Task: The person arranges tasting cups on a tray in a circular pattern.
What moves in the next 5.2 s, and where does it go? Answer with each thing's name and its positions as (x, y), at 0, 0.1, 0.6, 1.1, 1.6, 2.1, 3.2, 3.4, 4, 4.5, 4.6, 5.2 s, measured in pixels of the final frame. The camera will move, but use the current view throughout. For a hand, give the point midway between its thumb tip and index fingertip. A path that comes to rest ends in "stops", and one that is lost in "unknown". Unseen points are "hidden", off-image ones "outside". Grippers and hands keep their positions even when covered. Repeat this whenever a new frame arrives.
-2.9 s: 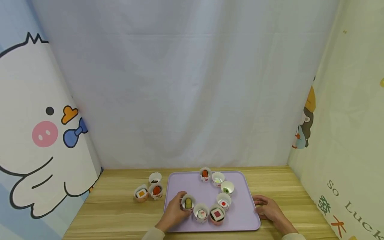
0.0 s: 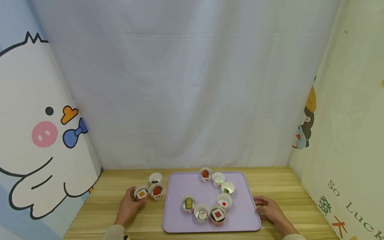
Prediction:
paper cup with orange-centered square sushi: (141, 193) (141, 194) (141, 194) (140, 196) (140, 198) (141, 198) (140, 190) (143, 189) (161, 180) (176, 180) (178, 179) (186, 182)
left hand: (141, 189) (142, 188) (145, 188) (144, 189) (143, 192) (145, 193) (142, 185) (145, 183) (163, 177) (177, 176) (179, 176) (186, 178)

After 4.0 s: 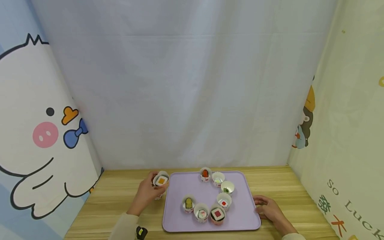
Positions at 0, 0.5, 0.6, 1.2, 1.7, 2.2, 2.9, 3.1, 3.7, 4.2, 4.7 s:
paper cup with orange-centered square sushi: (161, 180) (175, 179) (178, 179) (186, 182) (187, 185) (188, 186) (190, 189) (190, 189) (189, 188) stops
left hand: (163, 177) (177, 176) (179, 176) (186, 177) (186, 180) (187, 180) (188, 183) (188, 182) (189, 182) (187, 183) (183, 178)

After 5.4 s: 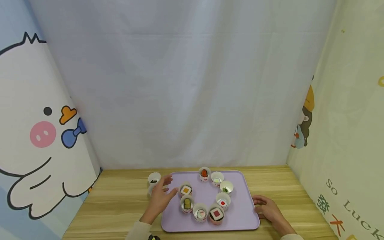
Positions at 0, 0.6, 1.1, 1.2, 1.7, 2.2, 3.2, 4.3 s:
paper cup with red roe sushi: (155, 191) (155, 191) (155, 191) (155, 191) (156, 191) (155, 191) (156, 192) (167, 177)
left hand: (174, 178) (157, 184) (151, 185) (151, 185) (154, 185) (157, 185) (159, 188) (169, 174)

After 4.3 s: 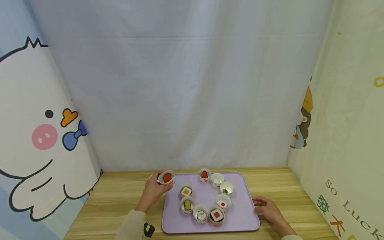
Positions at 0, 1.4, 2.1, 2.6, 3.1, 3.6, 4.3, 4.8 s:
paper cup with red roe sushi: (167, 178) (192, 173) (193, 177) (192, 181) (192, 181) (190, 181) (186, 182) (187, 183)
left hand: (169, 175) (192, 170) (193, 174) (192, 177) (192, 176) (190, 177) (186, 177) (180, 174)

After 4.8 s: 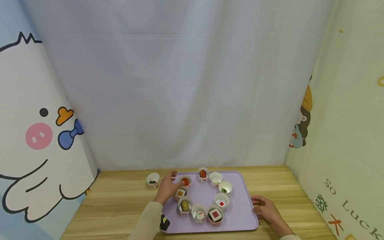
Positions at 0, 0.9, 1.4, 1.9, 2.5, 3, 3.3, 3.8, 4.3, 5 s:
white paper cup with dark-topped sushi: (153, 180) (153, 180) (153, 180) (153, 179) (153, 180) (154, 180) (154, 180) (154, 178) (159, 172) (176, 166)
left hand: (179, 173) (157, 168) (152, 170) (152, 173) (154, 175) (155, 176) (155, 177) (155, 175) (161, 167) (176, 163)

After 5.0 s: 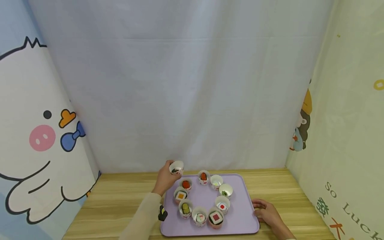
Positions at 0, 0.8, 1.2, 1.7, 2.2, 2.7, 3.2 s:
white paper cup with dark-topped sushi: (176, 168) (189, 168) (191, 169) (193, 171) (194, 173) (195, 176) (195, 177)
left hand: (177, 165) (188, 165) (190, 166) (190, 169) (191, 170) (193, 173) (191, 169)

